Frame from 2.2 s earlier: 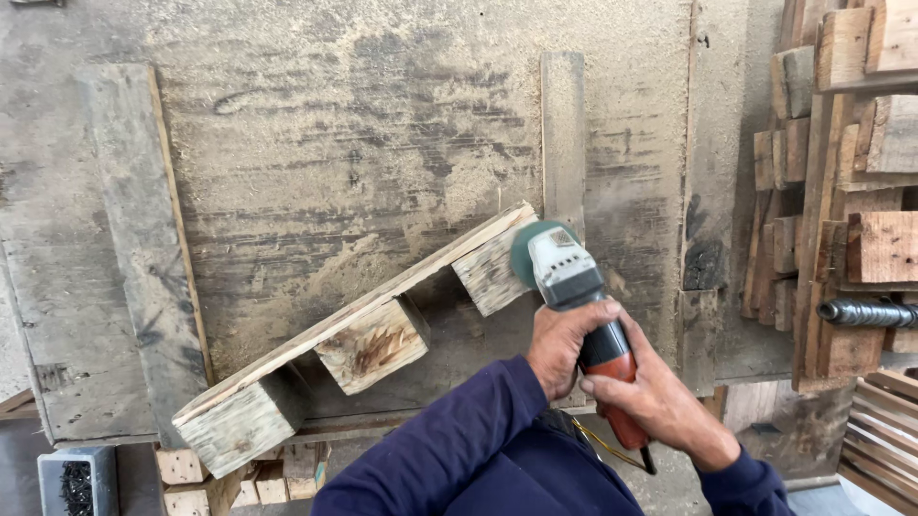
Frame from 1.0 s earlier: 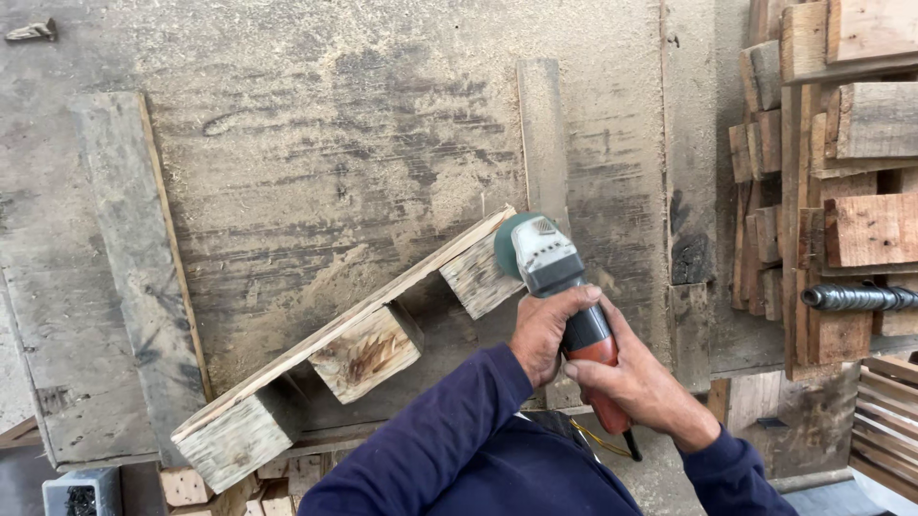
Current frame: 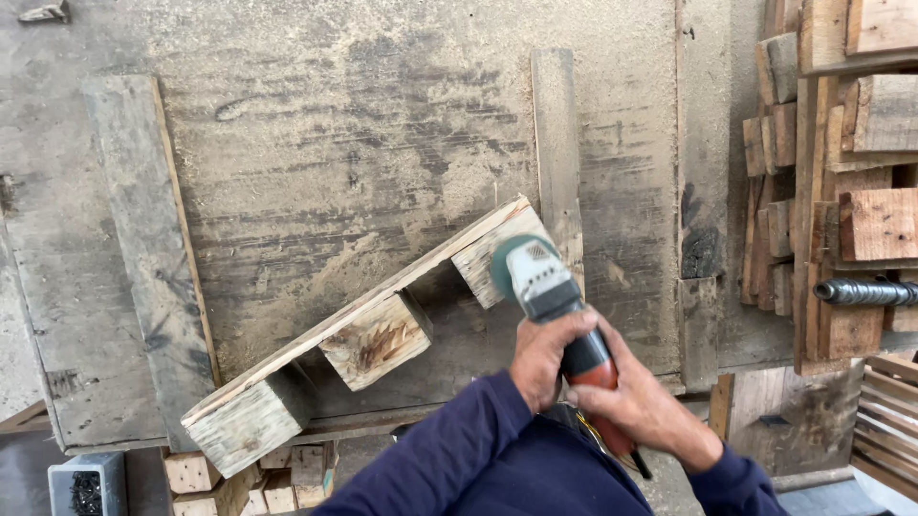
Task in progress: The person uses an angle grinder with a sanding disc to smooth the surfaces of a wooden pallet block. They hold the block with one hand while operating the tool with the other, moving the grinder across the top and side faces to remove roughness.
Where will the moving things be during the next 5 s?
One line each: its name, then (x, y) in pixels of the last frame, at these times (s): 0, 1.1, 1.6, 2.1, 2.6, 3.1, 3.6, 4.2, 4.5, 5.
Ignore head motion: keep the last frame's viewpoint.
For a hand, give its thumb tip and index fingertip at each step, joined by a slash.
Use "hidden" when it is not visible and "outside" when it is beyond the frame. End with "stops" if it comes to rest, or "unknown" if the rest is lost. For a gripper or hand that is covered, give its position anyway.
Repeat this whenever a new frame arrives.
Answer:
orange and grey angle grinder: (567, 330) (579, 307) (559, 316) (566, 313) (572, 315) (561, 326) (569, 335) (650, 302) (604, 332) (572, 337)
left hand: (587, 318)/(587, 312) (594, 301)/(597, 291) (572, 307)/(575, 300) (578, 302)/(580, 293) (586, 304)/(587, 297) (573, 316)/(576, 310) (585, 327)/(585, 318) (675, 292)/(672, 290) (625, 326)/(624, 318) (593, 326)/(596, 322)
right hand: (575, 395)/(591, 314) (579, 368)/(601, 284) (561, 373)/(581, 289) (568, 371)/(591, 285) (571, 373)/(595, 289) (568, 387)/(584, 302) (577, 394)/(592, 314) (646, 363)/(675, 295) (603, 397)/(631, 316) (580, 398)/(592, 313)

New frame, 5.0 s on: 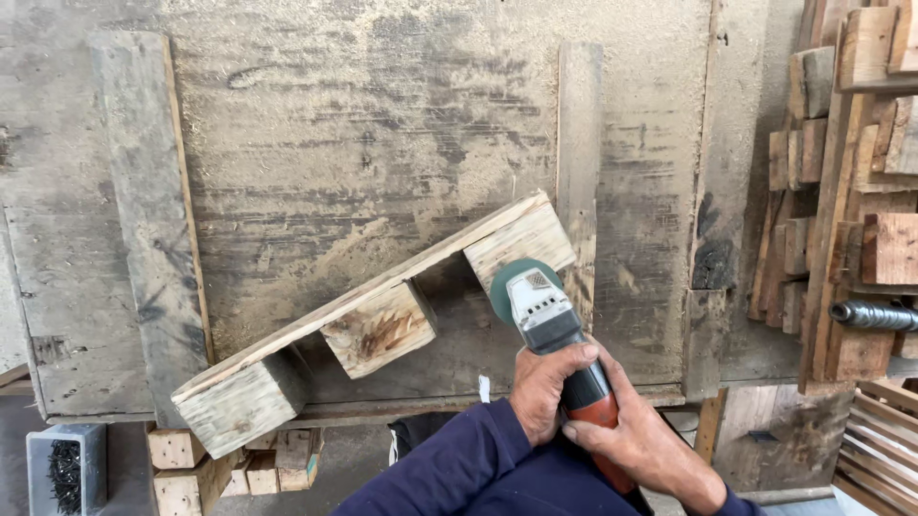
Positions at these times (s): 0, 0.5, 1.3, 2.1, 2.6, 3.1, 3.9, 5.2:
orange and grey angle grinder: (565, 358) (555, 323) (585, 284) (516, 308) (522, 362) (589, 328) (545, 365) (550, 406)
wooden pallet plank with three blocks: (373, 322) (373, 322) (373, 322) (373, 322) (373, 322) (373, 322) (373, 322) (412, 274)
left hand: (588, 350)/(591, 345) (573, 316)/(576, 316) (608, 273)/(605, 273) (529, 295)/(536, 293) (539, 355)/(543, 347) (613, 327)/(610, 314) (541, 441)/(527, 360) (449, 321)/(413, 229)
right hand: (570, 424)/(587, 334) (561, 394)/(577, 322) (582, 350)/(601, 285) (516, 376)/(536, 291) (526, 429)/(549, 344) (579, 388)/(608, 315) (526, 388)/(544, 351) (535, 419)/(528, 390)

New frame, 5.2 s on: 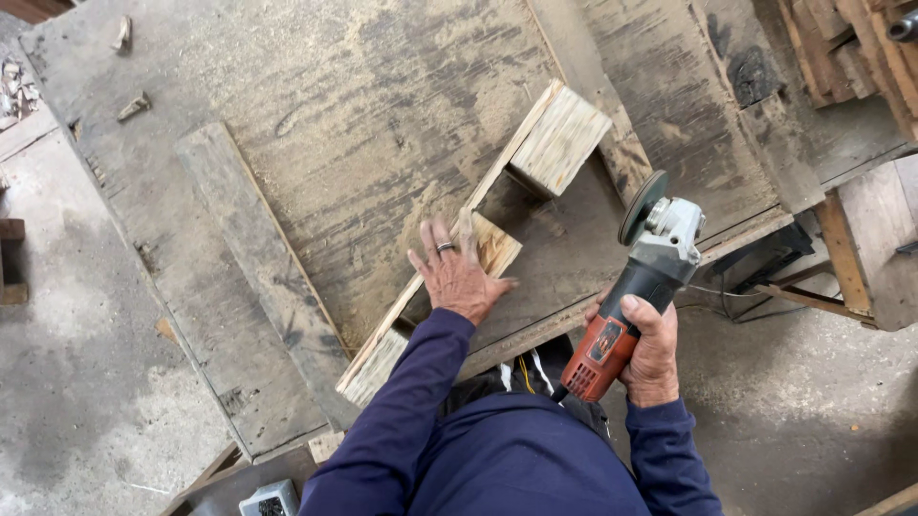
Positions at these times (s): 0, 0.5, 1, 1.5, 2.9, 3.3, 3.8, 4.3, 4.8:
orange and grey angle grinder: (637, 291) (650, 285) (657, 291) (666, 287) (744, 437) (741, 429) (715, 393) (677, 411) (634, 408)
wooden pallet plank with three blocks: (476, 244) (475, 243) (487, 229) (477, 195) (531, 255) (564, 285) (571, 296) (571, 296) (536, 270)
left hand: (520, 284)/(462, 211) (495, 288)/(454, 202) (473, 240)/(462, 174) (493, 217)/(468, 142) (606, 337)/(660, 283) (597, 337)/(652, 303) (661, 463)/(695, 456) (622, 482)/(649, 455) (649, 295)/(618, 296)
right hand: (629, 302)/(613, 293) (633, 297)/(622, 286) (640, 308)/(625, 292) (648, 303)/(635, 286) (719, 446)/(727, 412) (734, 441)/(724, 412) (708, 390)/(693, 378) (678, 410)/(660, 396) (634, 415)/(623, 388)

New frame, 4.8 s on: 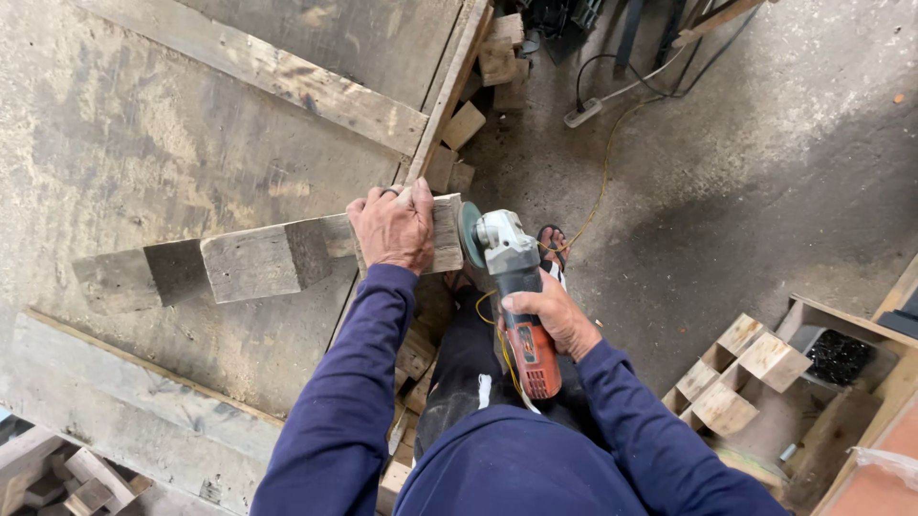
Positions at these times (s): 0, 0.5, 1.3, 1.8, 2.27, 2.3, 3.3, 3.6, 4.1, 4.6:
orange and grey angle grinder: (519, 292) (518, 274) (515, 270) (514, 267) (518, 278) (520, 278) (518, 315) (517, 318) (521, 294) (520, 276)
right hand: (510, 302)/(507, 280) (505, 282)/(507, 265) (505, 274)/(503, 266) (504, 269)/(503, 263) (506, 286)/(504, 269) (506, 286)/(505, 269) (506, 320)/(505, 302) (503, 321)/(505, 305) (516, 298)/(508, 289) (515, 277)/(508, 279)

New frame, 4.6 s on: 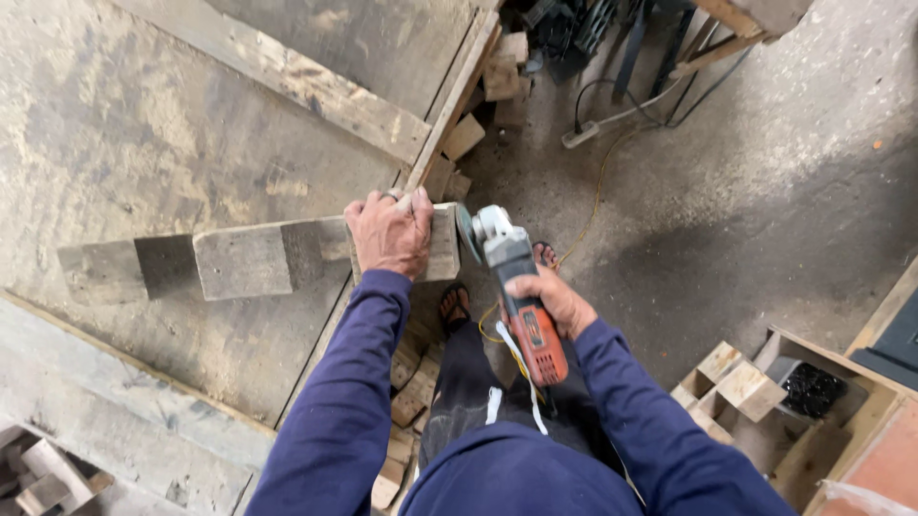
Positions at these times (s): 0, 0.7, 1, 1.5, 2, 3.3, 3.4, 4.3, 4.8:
orange and grey angle grinder: (518, 285) (519, 294) (522, 294) (516, 296) (515, 279) (519, 324) (519, 323) (518, 311) (524, 312)
right hand: (513, 286)/(506, 288) (512, 302)/(506, 294) (510, 304)/(507, 279) (507, 308)/(501, 283) (501, 283)/(504, 271) (508, 333)/(506, 315) (507, 331)/(505, 314) (507, 326)/(502, 300) (515, 317)/(510, 308)

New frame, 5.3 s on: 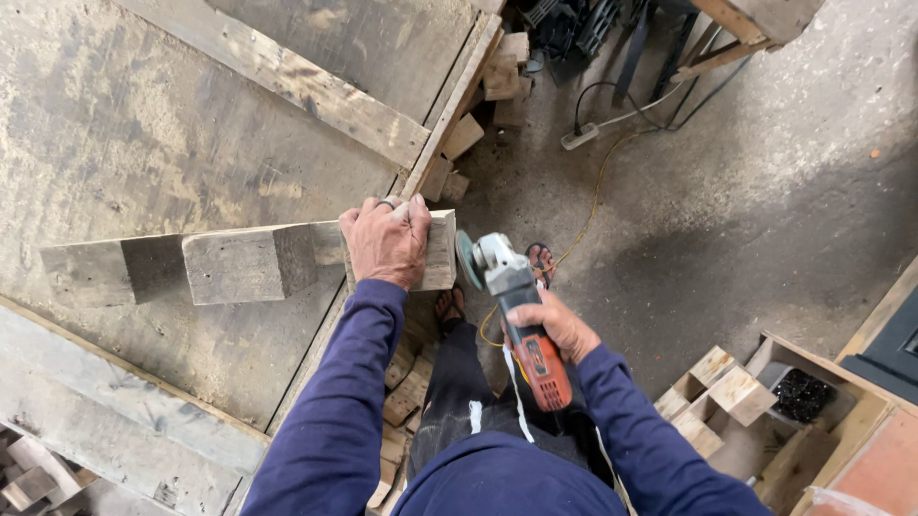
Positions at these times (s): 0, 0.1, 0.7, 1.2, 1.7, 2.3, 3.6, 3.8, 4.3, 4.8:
orange and grey angle grinder: (519, 310) (519, 306) (527, 299) (528, 314) (553, 290) (524, 298) (529, 294) (529, 310) (557, 329) (530, 310)
left hand: (421, 200)/(417, 217) (418, 199)/(414, 218) (421, 201)/(414, 207) (415, 209)/(411, 223) (422, 242)/(409, 207) (422, 302)/(413, 214) (427, 306)/(416, 217) (422, 309)/(413, 216) (404, 316)/(373, 205) (290, 307)/(270, 215)
right hand: (513, 314)/(506, 307) (515, 311)/(509, 303) (521, 305)/(512, 312) (524, 319)/(514, 325) (548, 292)/(532, 286) (525, 295)/(506, 300) (529, 288)/(511, 295) (530, 309)/(512, 317) (554, 335)/(537, 323) (526, 319)/(512, 312)

